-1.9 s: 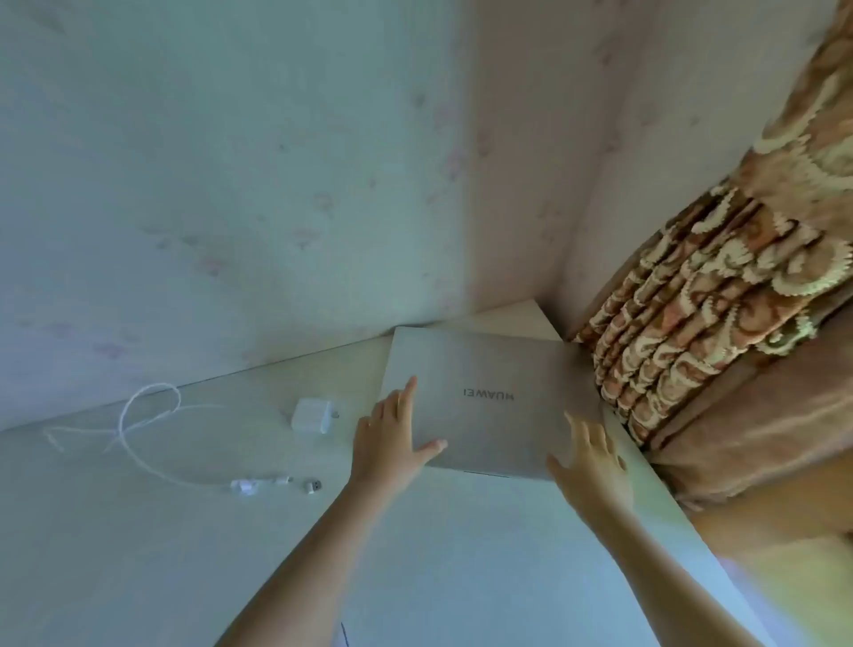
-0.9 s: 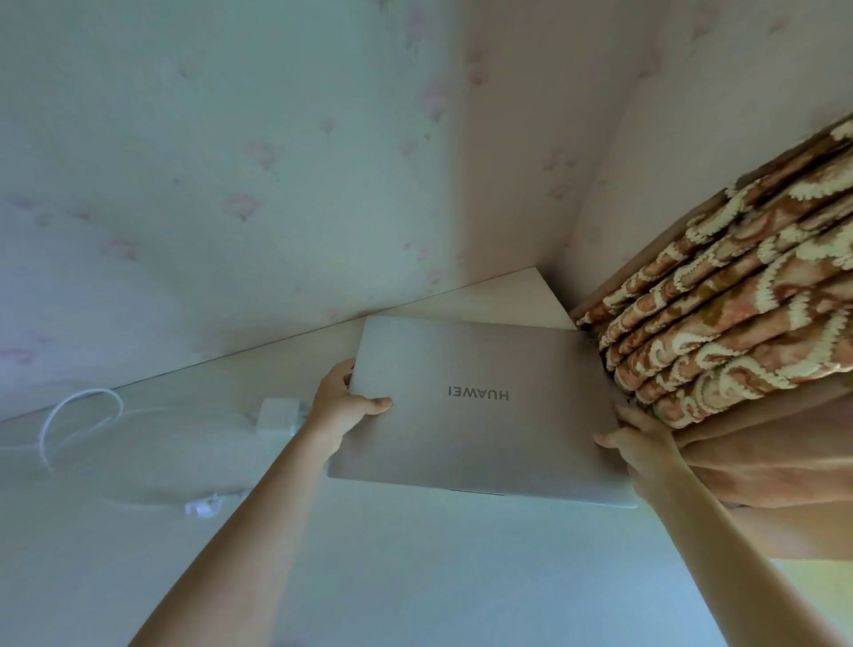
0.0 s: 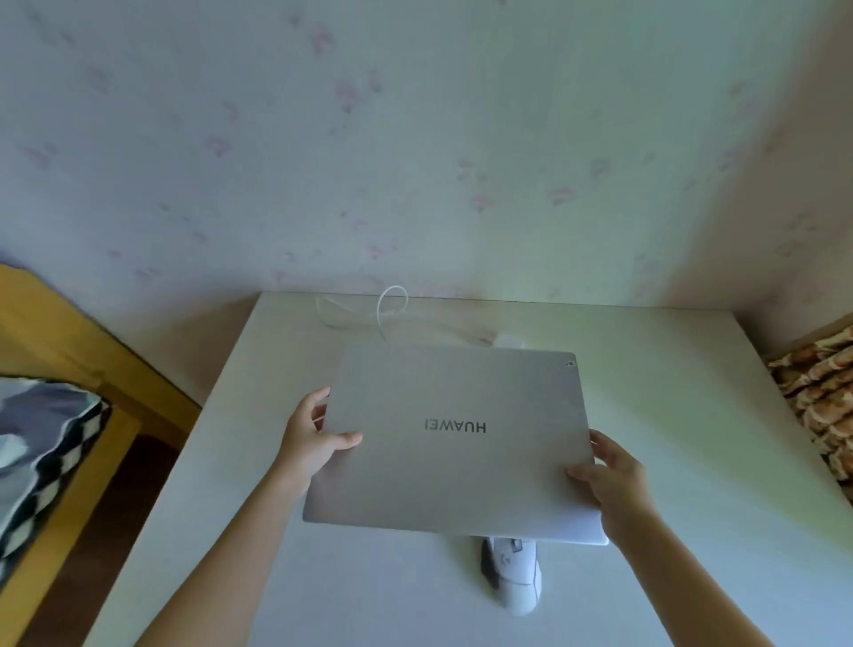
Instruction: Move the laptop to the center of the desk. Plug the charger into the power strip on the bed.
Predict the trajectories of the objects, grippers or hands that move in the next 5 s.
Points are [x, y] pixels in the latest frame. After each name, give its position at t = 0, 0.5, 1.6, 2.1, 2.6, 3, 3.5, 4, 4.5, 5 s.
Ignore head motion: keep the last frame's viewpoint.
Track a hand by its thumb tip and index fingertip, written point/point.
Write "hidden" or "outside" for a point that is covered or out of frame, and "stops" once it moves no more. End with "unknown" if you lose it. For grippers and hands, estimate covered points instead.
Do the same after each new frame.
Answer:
silver Huawei laptop: [456, 432] [356, 492] [385, 524] stops
white charger plug: [508, 341] [508, 341] [508, 341] [508, 341] [515, 352] [483, 340] [321, 303] outside outside outside
white charging cable: [380, 310] [380, 310] [380, 310] [380, 310] [380, 310] [342, 341] [203, 388] [74, 443] outside outside
left hand: [361, 443]/[334, 394] [191, 518]/[178, 467] [229, 504]/[194, 454] [440, 369]/[448, 337] [502, 363]/[515, 338] [459, 365]/[476, 338] [300, 325]/[318, 292] outside outside outside
right hand: [573, 479]/[574, 434] [391, 540]/[406, 503] [363, 539]/[389, 493] [447, 415]/[465, 388] [454, 393]/[452, 392] [444, 395]/[442, 389] [363, 376]/[346, 362] [60, 372]/[21, 366] outside outside

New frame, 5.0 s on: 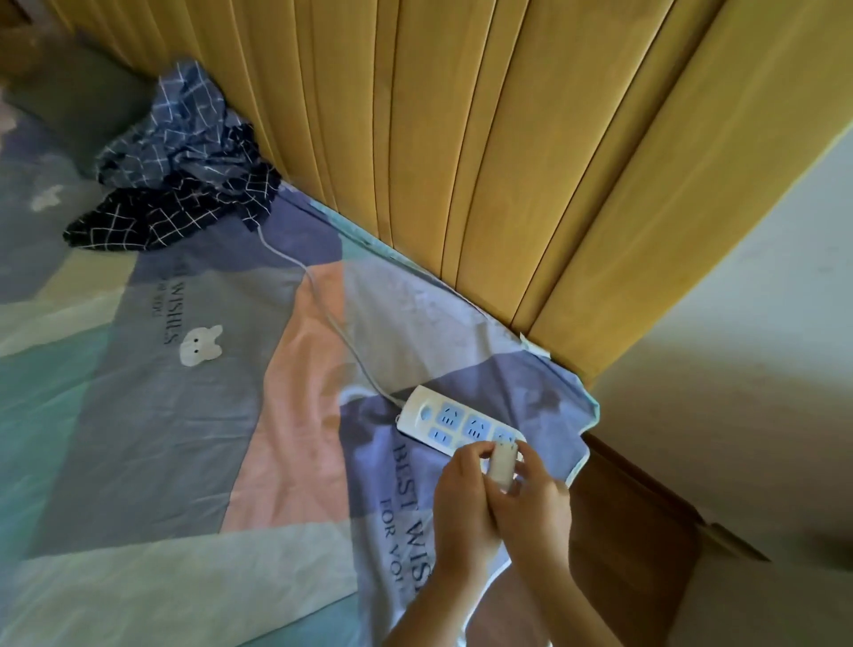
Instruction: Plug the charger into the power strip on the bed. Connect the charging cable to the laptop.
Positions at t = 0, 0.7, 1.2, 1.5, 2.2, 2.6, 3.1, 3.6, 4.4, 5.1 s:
white charger plug: [503, 463] [493, 489] [495, 489] [493, 487] [488, 481] stops
white charging cable: outside [473, 612] [478, 600] [483, 601] [479, 622] [493, 619] outside outside outside outside
left hand: [520, 480]/[500, 448] [477, 471]/[484, 436] [461, 497]/[469, 447] [462, 490]/[470, 446] [540, 474]/[524, 455] [666, 549]/[689, 530] outside outside outside outside
right hand: [490, 470]/[509, 441] [503, 474]/[507, 450] [498, 452]/[508, 430] [486, 450]/[499, 422] [550, 530]/[544, 485] [662, 584]/[668, 530] outside outside outside outside

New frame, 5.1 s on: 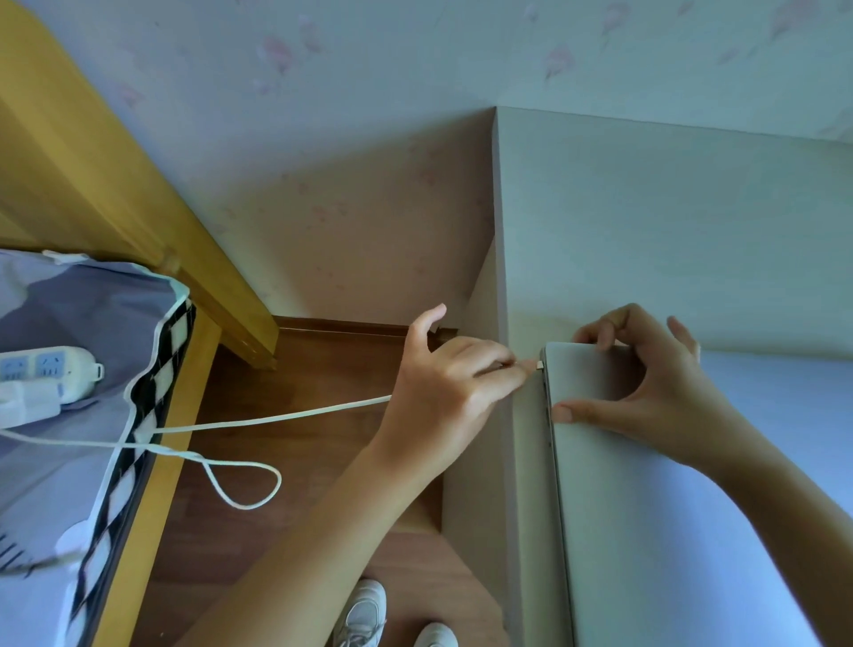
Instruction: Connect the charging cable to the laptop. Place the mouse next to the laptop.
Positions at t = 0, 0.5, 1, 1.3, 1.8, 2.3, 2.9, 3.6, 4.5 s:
white charging cable: [187, 447] [186, 435] [218, 424] [232, 416] [241, 414] [233, 414] [408, 411] stops
left hand: [486, 358]/[514, 356] [497, 354]/[521, 354] [503, 362]/[523, 360] [505, 358]/[521, 353] [513, 368]/[527, 362] [522, 359]/[520, 371] [740, 499]/[705, 424] outside outside
right hand: [559, 427]/[603, 353] [541, 424]/[548, 345] [535, 453]/[542, 336] [534, 434]/[535, 337] [537, 433]/[532, 346] [528, 412]/[531, 344] [787, 498]/[800, 449] outside outside

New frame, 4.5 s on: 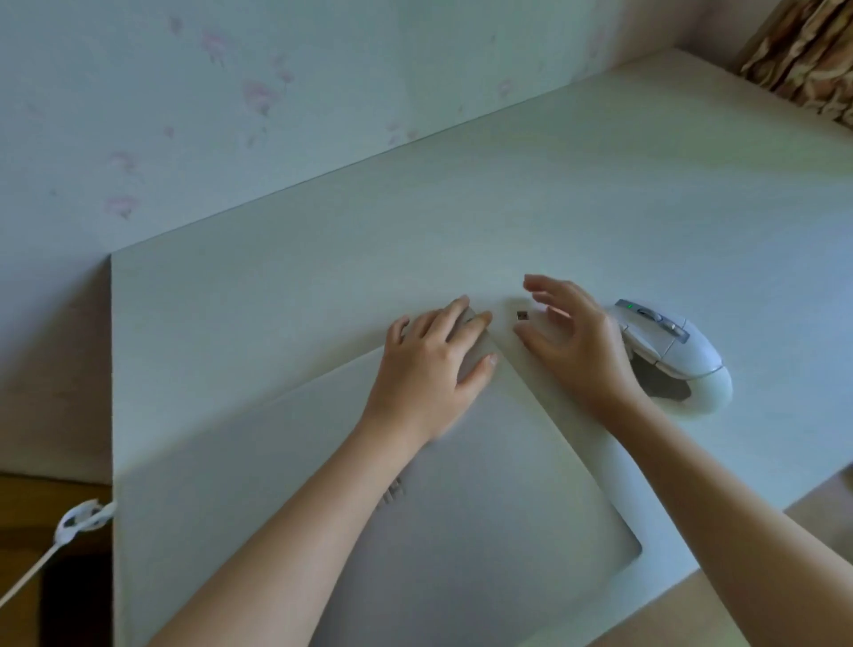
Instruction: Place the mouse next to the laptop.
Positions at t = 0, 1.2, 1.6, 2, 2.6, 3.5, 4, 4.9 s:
small USB receiver: [522, 316] [513, 332] [512, 341] [502, 339] [504, 342] hidden hidden hidden
white wireless mouse: [673, 356] [673, 356] [673, 356] [673, 356] [673, 356] [673, 356] [659, 346] [647, 368]
left hand: [487, 354]/[478, 323] [485, 306]/[462, 320] [477, 289]/[460, 315] [476, 287]/[465, 313] [482, 335]/[472, 296] [480, 349]/[459, 313] [534, 377]/[515, 357] [662, 347]/[593, 278]
right hand: [522, 322]/[524, 284] [519, 328]/[509, 320] [518, 331]/[512, 337] [508, 330]/[499, 340] [496, 391]/[494, 341] [505, 393]/[502, 351] [649, 362]/[634, 328] [682, 322]/[606, 314]

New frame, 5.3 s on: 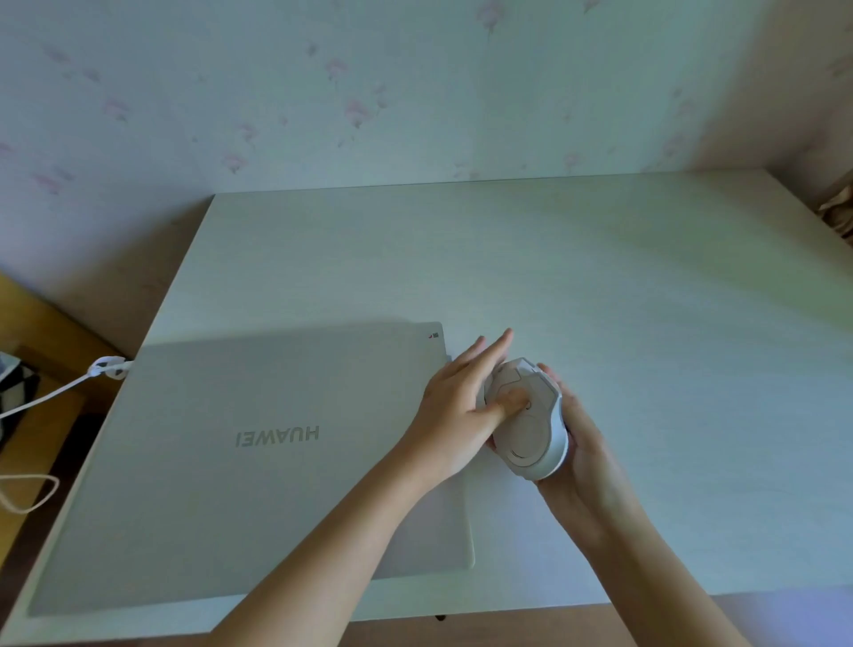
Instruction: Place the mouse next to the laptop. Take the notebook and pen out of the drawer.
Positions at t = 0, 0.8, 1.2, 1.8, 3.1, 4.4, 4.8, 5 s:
white wireless mouse: [528, 418] [503, 395] [501, 392] [546, 596] hidden hidden hidden hidden
left hand: [527, 388]/[509, 327] [444, 387]/[435, 357] [440, 395]/[427, 376] [454, 482]/[414, 377] unknown
right hand: [548, 384]/[518, 363] [486, 399]/[490, 373] [478, 401]/[495, 375] [749, 572]/[696, 427] unknown

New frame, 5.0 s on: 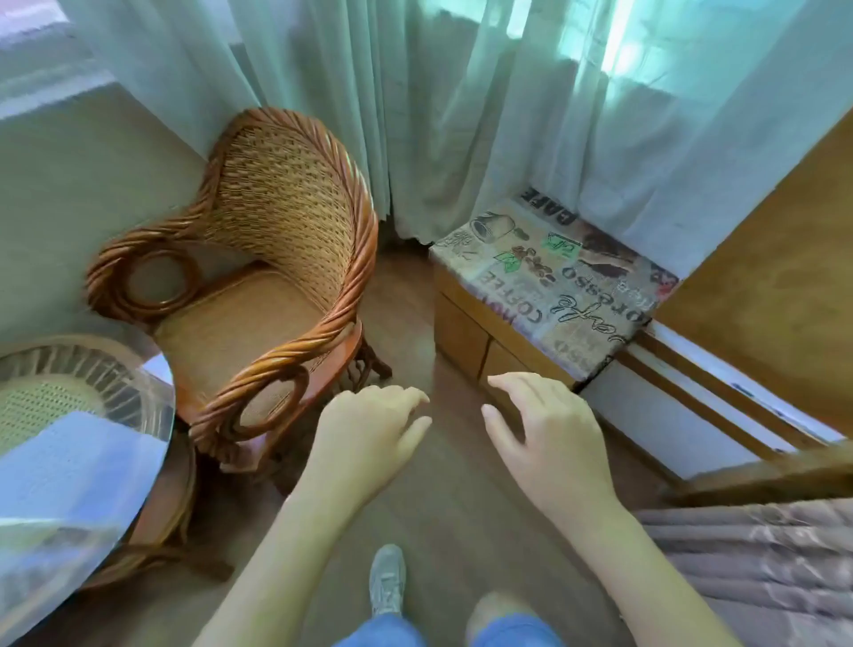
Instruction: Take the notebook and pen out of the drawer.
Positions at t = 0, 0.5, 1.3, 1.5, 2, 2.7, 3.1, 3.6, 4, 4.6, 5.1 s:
wooden drawer: [493, 324] [493, 324] [472, 313] [475, 315] [491, 335] [485, 327] [480, 340] [473, 347] stops
left hand: [427, 417]/[420, 404] [481, 310]/[479, 304] [480, 299]/[495, 323] [473, 298]/[495, 324] [457, 310]/[449, 324] [470, 314]/[460, 313] [466, 316]/[452, 323] [465, 331]/[464, 308] [478, 345]/[477, 308] [476, 345]/[474, 308] [474, 334]/[471, 307]
right hand: [493, 409]/[492, 387] [504, 296]/[510, 286] [499, 326]/[516, 303] [497, 325]/[514, 299] [497, 321]/[513, 306] [489, 315]/[512, 305] [489, 319]/[513, 308] [490, 326]/[511, 314] [482, 360]/[509, 350] [481, 350]/[497, 350] [496, 346]/[507, 351]

